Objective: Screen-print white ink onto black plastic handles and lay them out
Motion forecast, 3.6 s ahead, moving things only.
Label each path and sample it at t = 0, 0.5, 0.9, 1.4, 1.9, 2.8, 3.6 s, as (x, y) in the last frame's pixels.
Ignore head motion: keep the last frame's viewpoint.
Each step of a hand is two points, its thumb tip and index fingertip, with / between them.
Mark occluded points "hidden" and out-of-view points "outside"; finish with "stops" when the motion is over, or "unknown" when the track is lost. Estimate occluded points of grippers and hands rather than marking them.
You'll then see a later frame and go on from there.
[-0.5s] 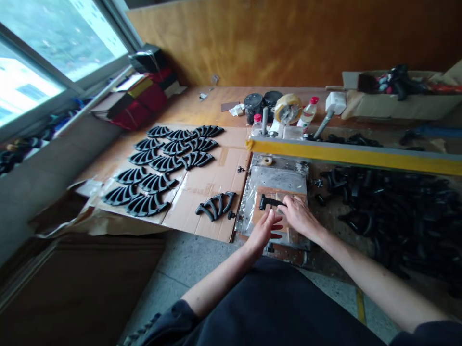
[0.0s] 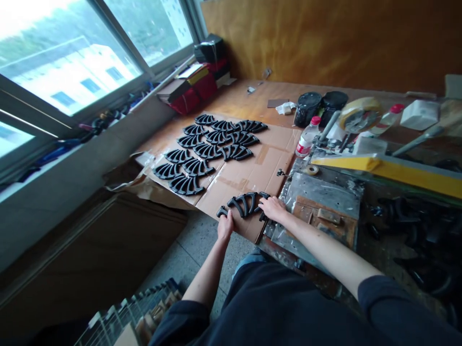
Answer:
yellow-edged screen printing frame: (390, 165) (390, 165) (390, 165) (390, 165) (390, 165) (390, 165) (358, 234)
bunch of black plastic handles: (248, 204) (243, 191) (240, 187) (230, 167) (230, 166) (238, 172) (238, 172)
black plastic handle: (223, 212) (225, 187) (223, 183) (217, 161) (220, 160) hidden hidden
left hand: (231, 209)/(233, 217) (234, 192)/(229, 198) (250, 207)/(246, 197) (234, 187)/(234, 177) (230, 178)/(227, 171) (284, 204)/(281, 201) (311, 202)/(312, 201)
right hand: (259, 205)/(260, 204) (251, 204)/(253, 200) (252, 203)/(253, 199) (247, 200)/(247, 193) (297, 203)/(293, 200) (343, 231)/(345, 233) (412, 220)/(399, 213)

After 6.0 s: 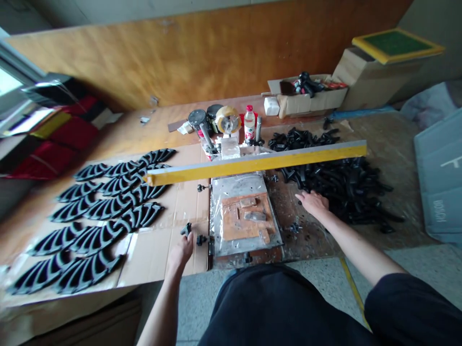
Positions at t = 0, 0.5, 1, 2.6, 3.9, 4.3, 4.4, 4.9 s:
yellow-edged screen printing frame: (253, 162) (253, 162) (253, 211) (262, 156) (264, 153) (253, 209) (251, 210) (250, 209)
small ink-covered squeegee: (230, 148) (230, 148) (230, 148) (230, 148) (230, 148) (230, 148) (230, 148) (245, 219)
black plastic handle: hidden (251, 203) hidden (168, 250) stops
right hand: (300, 197)/(303, 198) (269, 206)/(259, 200) (278, 184)/(280, 184) (266, 185)/(268, 187) (249, 213)/(242, 211) (275, 181)/(274, 180) (271, 176)/(271, 170) (252, 214)/(247, 218)

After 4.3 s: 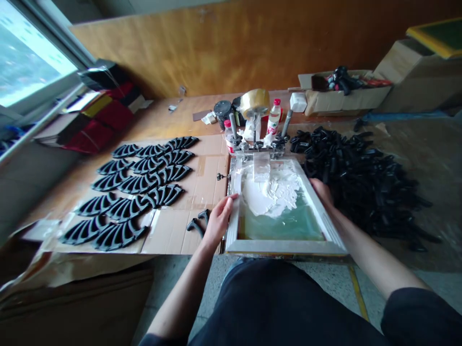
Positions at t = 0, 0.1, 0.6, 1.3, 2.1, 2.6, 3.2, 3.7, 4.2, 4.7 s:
yellow-edged screen printing frame: (276, 202) (273, 203) (269, 202) (274, 203) (296, 150) (296, 150) (296, 150) (280, 198) (273, 203) (269, 201)
small ink-covered squeegee: (262, 168) (262, 168) (264, 210) (260, 174) (261, 136) (261, 136) (261, 136) (261, 136) (261, 136) (261, 201)
black plastic handle: hidden hidden hidden hidden (245, 214) hidden hidden (191, 229) stops
black plastic handle: hidden hidden hidden hidden hidden (315, 198) (259, 204) hidden hidden hidden
left hand: (231, 199)/(236, 196) (238, 209)/(235, 200) (241, 212)/(236, 203) (237, 206)/(234, 198) (251, 211)/(259, 218) unknown
right hand: (299, 178)/(296, 177) (295, 173)/(295, 167) (270, 208)/(265, 211) (262, 176)/(257, 161) (265, 212)/(262, 212) (318, 203)/(314, 201) (264, 204)/(258, 201) unknown

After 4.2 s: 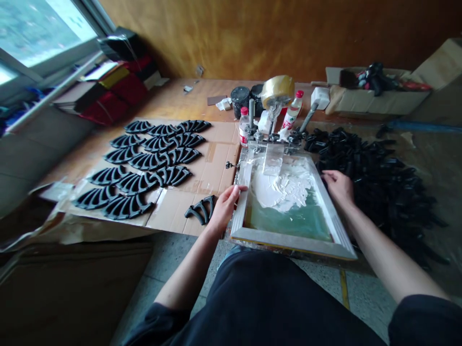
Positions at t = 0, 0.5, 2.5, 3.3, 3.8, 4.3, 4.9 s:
yellow-edged screen printing frame: (285, 197) (277, 196) (326, 145) (326, 145) (326, 145) (290, 195) (278, 197)
small ink-covered squeegee: (273, 160) (270, 193) (282, 128) (282, 128) (282, 128) (282, 128) (270, 207)
black plastic handle: hidden hidden (181, 222) (187, 212) stops
black plastic handle: hidden hidden hidden (341, 190) (269, 197) hidden hidden
left hand: (239, 187)/(247, 187) (245, 201)/(242, 193) (192, 218)/(195, 228) (194, 214)/(194, 223) (219, 174)/(220, 176) (237, 182)/(244, 182) (245, 201)/(242, 192)

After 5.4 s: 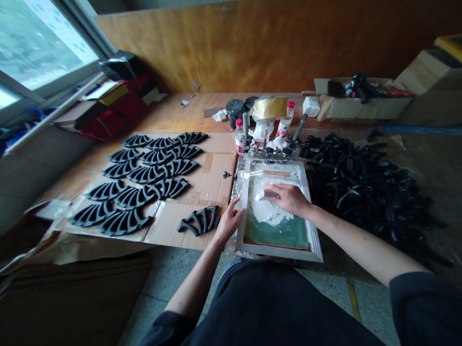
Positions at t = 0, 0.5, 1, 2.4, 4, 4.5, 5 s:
yellow-edged screen printing frame: (278, 208) (313, 160) (294, 158) (294, 158) (294, 158) (279, 209) (276, 207)
small ink-covered squeegee: (269, 194) (273, 140) (273, 140) (273, 140) (273, 140) (273, 140) (269, 211)
black plastic handle: (213, 215) (213, 215) (213, 215) (203, 215) (181, 208) stops
black plastic handle: (205, 218) (205, 218) (205, 218) (192, 213) (175, 209) stops
black plastic handle: (197, 222) (197, 222) (197, 222) (188, 211) (170, 210) stops
black plastic handle: (188, 227) (188, 227) (188, 227) (179, 209) (163, 210) stops
black plastic handle: hidden (268, 207) (226, 216) (164, 211) (156, 212) stops
left hand: (244, 209)/(240, 200) (229, 158)/(243, 158) (238, 215)/(246, 220) (198, 228)/(194, 216) (235, 173)/(235, 166) (241, 203)/(242, 197) (245, 211)/(241, 202)
right hand: (269, 199)/(263, 190) (298, 181)/(299, 185) (244, 216)/(245, 217) (207, 222)/(206, 220) (277, 212)/(263, 208) (313, 181)/(307, 175) (275, 209)/(269, 212)

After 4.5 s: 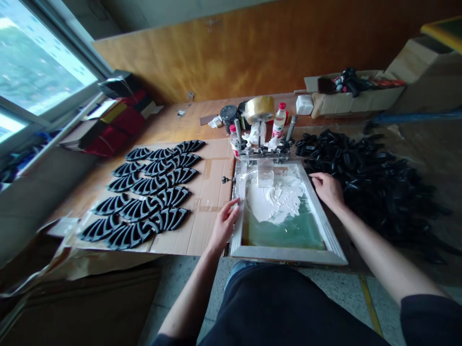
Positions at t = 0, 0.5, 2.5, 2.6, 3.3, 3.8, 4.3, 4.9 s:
yellow-edged screen printing frame: (281, 209) (278, 207) (293, 161) (293, 161) (299, 173) (277, 207) (277, 207) (284, 206)
small ink-covered squeegee: (266, 174) (266, 212) (269, 147) (269, 147) (269, 147) (267, 179) (272, 212) (266, 173)
black plastic handle: hidden hidden (336, 188) (346, 186) (269, 206) hidden hidden hidden
left hand: (238, 207)/(240, 201) (244, 214)/(241, 205) unknown
right hand: (308, 179)/(303, 173) (273, 210)/(268, 213) (336, 183)/(340, 179) (343, 184)/(346, 177) (283, 212)/(273, 206) (271, 185)/(271, 173) (277, 212)/(270, 216) (284, 162)/(282, 151)

